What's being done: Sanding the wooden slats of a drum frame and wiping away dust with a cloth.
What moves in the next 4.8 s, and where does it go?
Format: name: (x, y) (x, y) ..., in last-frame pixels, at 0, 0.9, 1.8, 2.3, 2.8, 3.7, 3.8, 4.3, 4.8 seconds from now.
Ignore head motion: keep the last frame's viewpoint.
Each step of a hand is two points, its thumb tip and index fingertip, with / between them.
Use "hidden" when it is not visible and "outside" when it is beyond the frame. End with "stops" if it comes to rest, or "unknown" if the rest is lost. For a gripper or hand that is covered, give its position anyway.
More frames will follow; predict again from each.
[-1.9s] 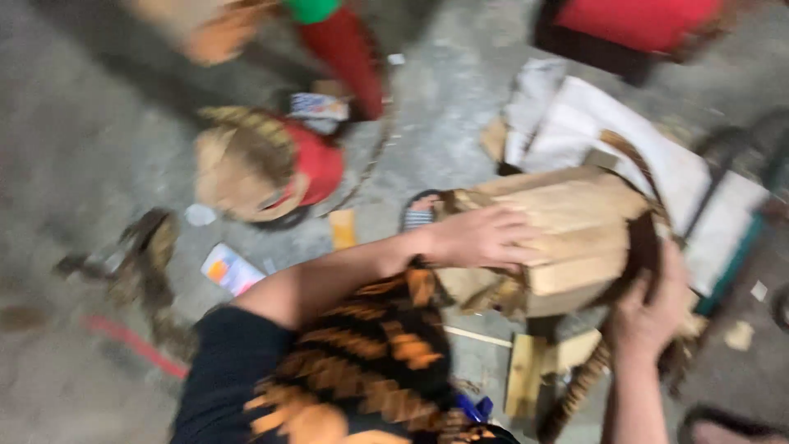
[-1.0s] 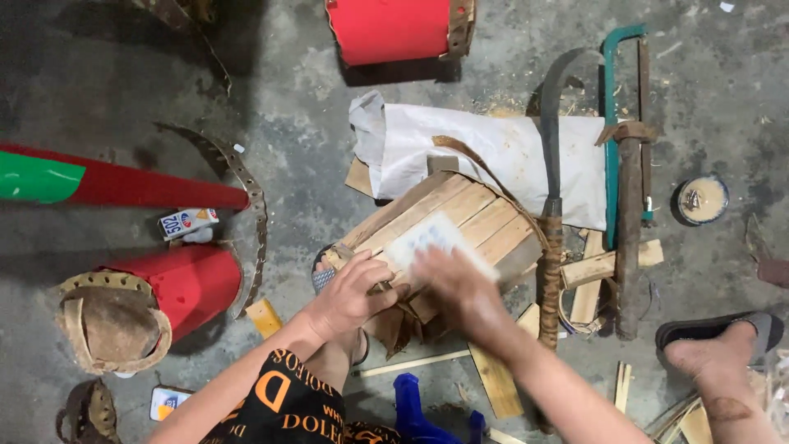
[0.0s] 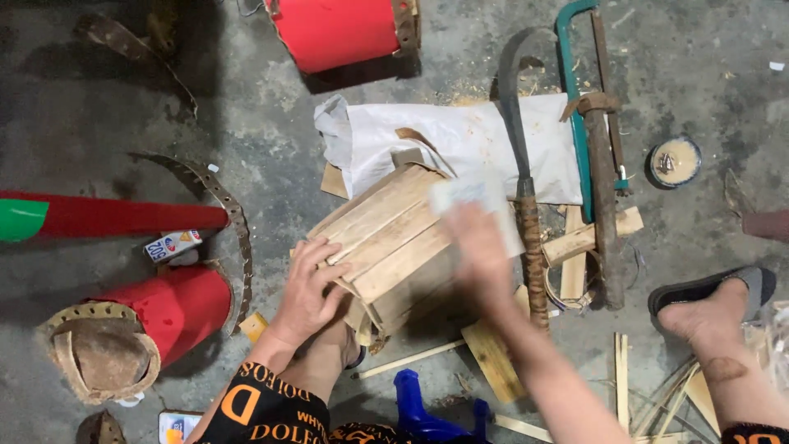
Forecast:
sandpaper sheet: (475, 210) (480, 229) (431, 283) (503, 253) (467, 274) (424, 281) (482, 251) (475, 253) (465, 242)
left hand: (354, 285)/(351, 262) (337, 273)/(330, 251) (333, 268)/(326, 246) (332, 268)/(325, 246) (330, 267)/(322, 244) (331, 270)/(325, 245) (334, 271)/(327, 246) (335, 268)/(327, 244) (339, 269)/(333, 243)
right hand: (459, 239)/(442, 216) (479, 261)/(476, 234) (424, 310)/(402, 299) (477, 270)/(470, 253) (440, 292)/(419, 279) (416, 310)/(391, 293) (459, 278)/(436, 258) (465, 282)/(442, 266) (447, 272)/(422, 256)

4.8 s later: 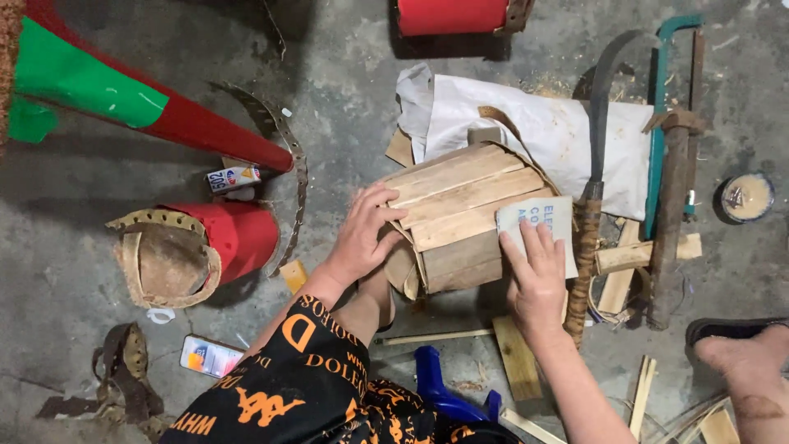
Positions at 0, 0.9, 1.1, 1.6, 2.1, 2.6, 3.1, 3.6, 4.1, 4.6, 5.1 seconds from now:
wooden slatted drum frame: (469, 217) (465, 224) (465, 226) (461, 254) (548, 166) (540, 150) (568, 134) (563, 132) (561, 135) (564, 133) (557, 135)
sandpaper sheet: (536, 234) (535, 140) (537, 150) (563, 193) (723, 143) (689, 130) (717, 113) (633, 167) (596, 170) (600, 124) (657, 99)
left hand: (407, 235)/(405, 209) (355, 183)/(358, 177) (353, 183)/(364, 183) (372, 208)/(377, 211) (488, 184)/(453, 120) (496, 208)/(420, 130) (524, 193)/(514, 133) (519, 190)/(510, 136) (516, 192)/(510, 138) (519, 193)/(513, 141) (518, 194)/(511, 147)
right hand: (509, 261)/(489, 239) (543, 158)/(537, 159) (542, 170)/(534, 172) (560, 232)/(544, 219) (688, 185)/(661, 180) (666, 162)/(641, 165) (706, 152)/(714, 120) (590, 184)/(588, 154) (561, 201)/(552, 174) (573, 161)/(567, 121) (596, 137)/(590, 104)

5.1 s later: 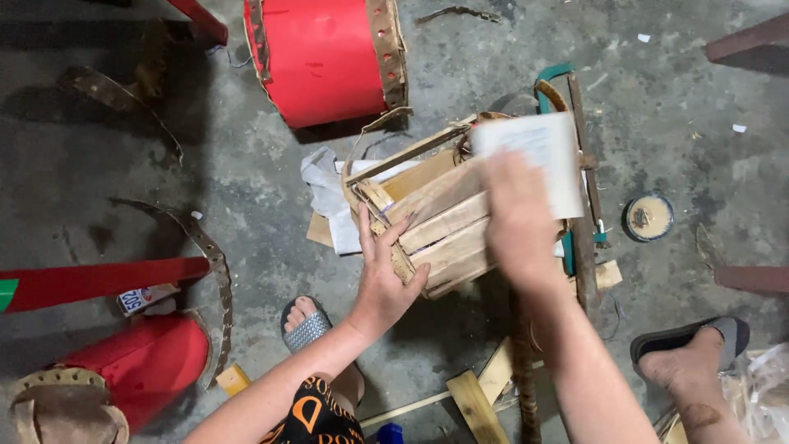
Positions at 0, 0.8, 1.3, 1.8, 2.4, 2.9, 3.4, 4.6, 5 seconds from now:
sandpaper sheet: (528, 164) (460, 214) (522, 204) (482, 235) (476, 266) (510, 259) (539, 244) (611, 222) (491, 211)
right hand: (485, 203)/(472, 173) (458, 238)/(441, 209) (497, 236)/(493, 211) (490, 250)/(482, 223) (459, 283)/(437, 278) (507, 269)/(494, 254) (532, 259)/(536, 233) (577, 249)/(581, 222) (487, 239)/(468, 210)

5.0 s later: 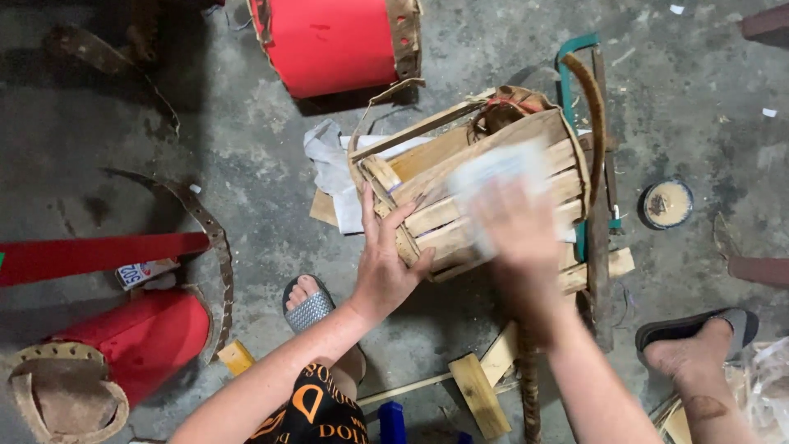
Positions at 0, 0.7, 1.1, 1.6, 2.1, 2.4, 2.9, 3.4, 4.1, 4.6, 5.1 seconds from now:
wooden slatted drum frame: (469, 185) (464, 183) (467, 191) (462, 194) (465, 193) (465, 192) (467, 195) (462, 199) (444, 220) (457, 236) (494, 243)
sandpaper sheet: (505, 195) (508, 166) (560, 148) (553, 148) (486, 189) (496, 185) (480, 218) (604, 200) (524, 154) (594, 224) (632, 247)
left hand: (433, 247)/(416, 204) (432, 246)/(413, 206) (447, 260)/(418, 206) (431, 243)/(404, 187) (433, 244)/(408, 193) (433, 245)/(408, 194) (430, 248)/(406, 199) (423, 258)/(405, 206) (353, 203)/(344, 178) (372, 262)/(367, 218) (418, 283)/(421, 245)
right hand: (499, 224)/(482, 193) (496, 212)/(477, 172) (537, 183)/(518, 139) (540, 175)/(513, 140) (482, 216)/(456, 179) (490, 216)/(466, 177) (464, 241)/(456, 209) (604, 220)/(608, 197) (527, 182)/(515, 174) (588, 234)/(575, 217) (626, 272)/(609, 260)

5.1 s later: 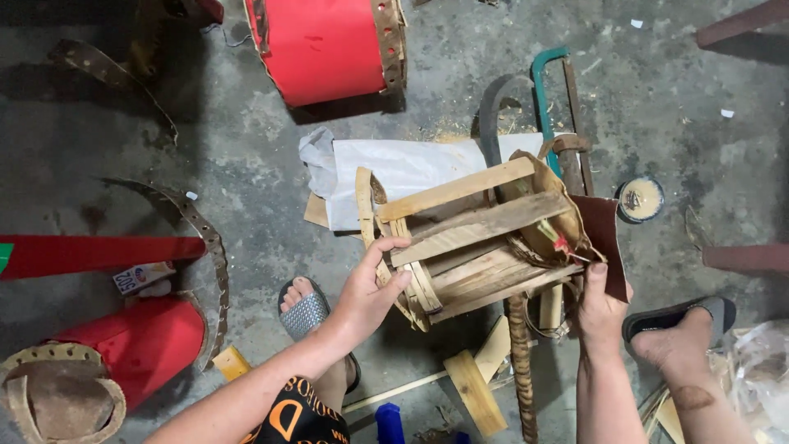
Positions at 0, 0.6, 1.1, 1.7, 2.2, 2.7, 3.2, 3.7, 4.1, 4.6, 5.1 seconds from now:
wooden slatted drum frame: (475, 241) (476, 246) (478, 248) (474, 264) (497, 271) (472, 199) (480, 203) (477, 207) stops
sandpaper sheet: (600, 241) (541, 239) (468, 260) (580, 233) (668, 277) (600, 174) (461, 214) (539, 185) (495, 206) (478, 270) (553, 247)
left hand: (405, 279)/(406, 243) (405, 276)/(407, 247) (404, 281)/(408, 253) (416, 286)/(404, 234) (409, 336)/(406, 239) (419, 287)/(417, 226) (423, 273)/(422, 214) (425, 275)/(423, 212) (422, 272)/(418, 212) (422, 268)/(415, 201) (422, 269)/(415, 204)
right hand: (597, 264)/(582, 254) (534, 271)/(525, 240) (450, 296)/(444, 256) (572, 258)/(574, 231) (617, 292)/(637, 290) (574, 200)/(582, 185) (491, 242)/(462, 209) (517, 233)/(502, 184) (498, 250)/(484, 208) (486, 294)/(452, 272) (540, 280)/(521, 248)

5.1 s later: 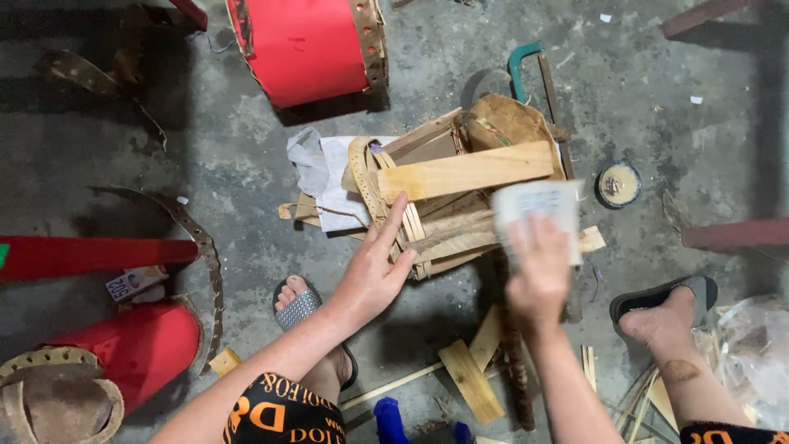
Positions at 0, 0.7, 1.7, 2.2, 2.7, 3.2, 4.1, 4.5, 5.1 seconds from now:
wooden slatted drum frame: (459, 189) (463, 187) (466, 188) (464, 188) (457, 181) (457, 179) (438, 156) (433, 151) (422, 150)
sandpaper sheet: (538, 222) (468, 194) (499, 229) (527, 215) (567, 194) (570, 163) (546, 101) (526, 69) (502, 129)
left hand: (412, 249)/(402, 187) (412, 252)/(405, 190) (413, 246)/(401, 186) (411, 242)/(397, 181) (402, 232)/(340, 172) (383, 222)/(344, 165) (409, 238)/(416, 207) (382, 187)/(387, 172) (400, 226)/(388, 162)
right hand: (527, 256)/(506, 226) (467, 225)/(439, 200) (494, 260)/(470, 233) (533, 251)/(516, 226) (559, 215)/(544, 216) (569, 191)/(545, 188) (549, 133)/(540, 105) (547, 84)/(546, 53) (485, 168)/(467, 136)

